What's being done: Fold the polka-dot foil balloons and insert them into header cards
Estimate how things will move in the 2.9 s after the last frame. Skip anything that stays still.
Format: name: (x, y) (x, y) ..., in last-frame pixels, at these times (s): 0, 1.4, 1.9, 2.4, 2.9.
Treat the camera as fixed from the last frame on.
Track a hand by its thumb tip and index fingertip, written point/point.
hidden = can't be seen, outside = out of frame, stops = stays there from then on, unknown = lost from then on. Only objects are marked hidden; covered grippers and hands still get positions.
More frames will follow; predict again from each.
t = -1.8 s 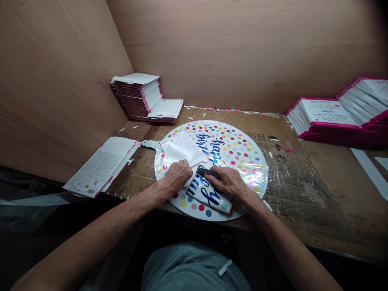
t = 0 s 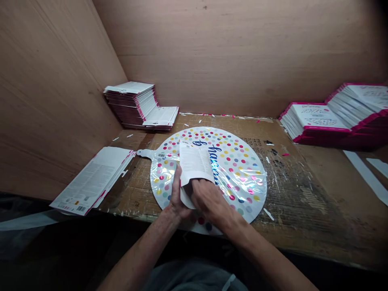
white header card sleeve: (195, 166) (231, 195) (224, 188) (231, 191) (203, 158)
left hand: (182, 166)/(205, 170) (229, 203)/(230, 187) (221, 230)/(217, 224) (224, 209)/(211, 194) (195, 173)/(194, 173)

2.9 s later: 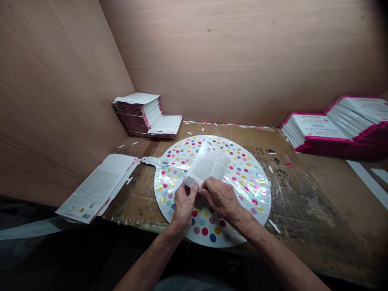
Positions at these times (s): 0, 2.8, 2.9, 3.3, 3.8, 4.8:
white header card sleeve: (207, 167) (166, 124) stops
polka-dot foil balloon: (213, 186) (209, 187) (210, 186) (213, 185) (214, 184) (231, 183)
left hand: (200, 182)/(199, 182) (183, 215)/(174, 194) (181, 214)/(169, 195) (161, 173)/(167, 171) (165, 172)/(165, 163) (213, 205)/(207, 217)
right hand: (202, 187)/(206, 191) (154, 178)/(159, 176) (158, 176)/(162, 172) (169, 171)/(171, 177) (185, 164)/(187, 169) (231, 197)/(229, 172)

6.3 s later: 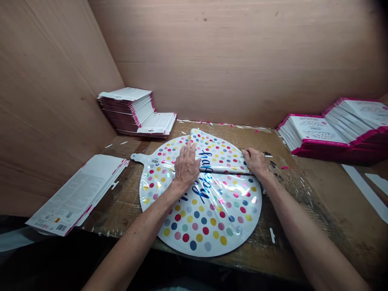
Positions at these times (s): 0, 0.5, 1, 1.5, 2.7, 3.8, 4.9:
polka-dot foil balloon: (217, 156) (211, 160) (200, 208) (177, 179) (177, 168) (186, 210) (205, 223)
white header card sleeve: (78, 193) (78, 193) (78, 193) (78, 193) (78, 193) (77, 196) (171, 179)
left hand: (198, 160)/(194, 148) (200, 161)/(193, 153) (187, 202)/(197, 194) (157, 197)/(149, 181) (163, 176)/(166, 168) (121, 186)/(113, 181) (183, 203)/(178, 197)
right hand: (244, 152)/(244, 154) (229, 170)/(224, 168) (205, 243)/(199, 197) (187, 174)/(193, 180) (188, 165)/(190, 170) (179, 193)/(191, 198) (194, 202)/(206, 208)

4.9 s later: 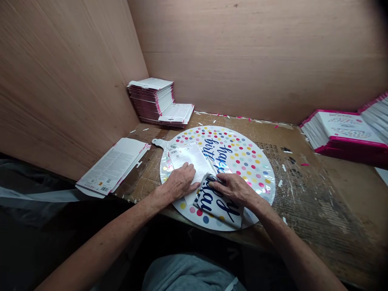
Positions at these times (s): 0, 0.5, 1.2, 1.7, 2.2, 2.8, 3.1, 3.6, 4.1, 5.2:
polka-dot foil balloon: (219, 202) (211, 193) (210, 181) (209, 193) hidden hidden hidden hidden hidden hidden
white header card sleeve: (189, 162) (191, 155) (187, 153) (191, 148) (205, 163) (233, 196) (231, 197) (235, 197) (232, 191) (243, 204)
left hand: (199, 184)/(194, 178) (192, 174)/(193, 178) (197, 165)/(180, 150) (176, 157)/(211, 157) (190, 162)/(216, 167) (230, 196)/(233, 185) (228, 195)/(230, 184) (230, 196)/(233, 183) (222, 209)/(217, 209) (225, 227)/(211, 218)
right hand: (211, 183)/(221, 190) (210, 172)/(214, 171) (208, 187)/(221, 161) (212, 201)/(200, 186) (199, 188)/(201, 178) (241, 218)/(235, 213) (230, 214)/(230, 215) (251, 257)/(254, 239) (246, 217)/(244, 216) (245, 240)/(239, 229)

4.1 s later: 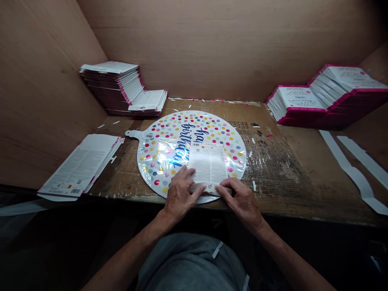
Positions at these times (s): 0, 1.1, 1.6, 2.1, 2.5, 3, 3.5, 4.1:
white header card sleeve: (207, 169) (215, 176) (185, 159) (176, 146) (159, 118) (146, 100) stops
left hand: (200, 187)/(196, 188) (201, 200)/(189, 196) (185, 175)/(181, 171) (165, 158)/(165, 160) (146, 119)/(145, 126) (158, 160)/(158, 153) (171, 179)/(170, 167) (135, 141)/(143, 138)
right hand: (220, 188)/(219, 188) (219, 207)/(214, 199) (184, 183)/(184, 179) (171, 165)/(172, 167) (163, 179)/(160, 181) (151, 146)/(157, 155) (133, 146)/(134, 146) (145, 140)/(147, 147)

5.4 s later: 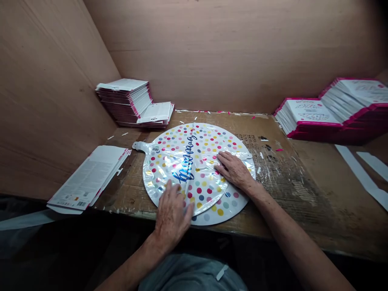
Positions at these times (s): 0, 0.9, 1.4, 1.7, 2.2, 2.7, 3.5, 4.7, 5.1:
polka-dot foil balloon: (209, 170) (216, 144) (215, 143) (214, 143) (210, 147) (208, 167) (179, 171) (177, 168) (183, 168)
left hand: (189, 200)/(186, 204) (188, 152)/(188, 158) (187, 148)/(187, 149) (189, 147)/(182, 134) (200, 148)/(190, 140) (207, 178)/(212, 161) (160, 187)/(155, 174) (160, 184)/(169, 174) (166, 166)/(164, 164)
right hand: (217, 167)/(215, 159) (224, 120)/(224, 127) (243, 159)/(240, 155) (242, 147)/(244, 154) (227, 156)/(220, 151) (222, 179)/(220, 174) (187, 166)/(198, 175) (192, 174)/(187, 175) (191, 156)/(194, 157)

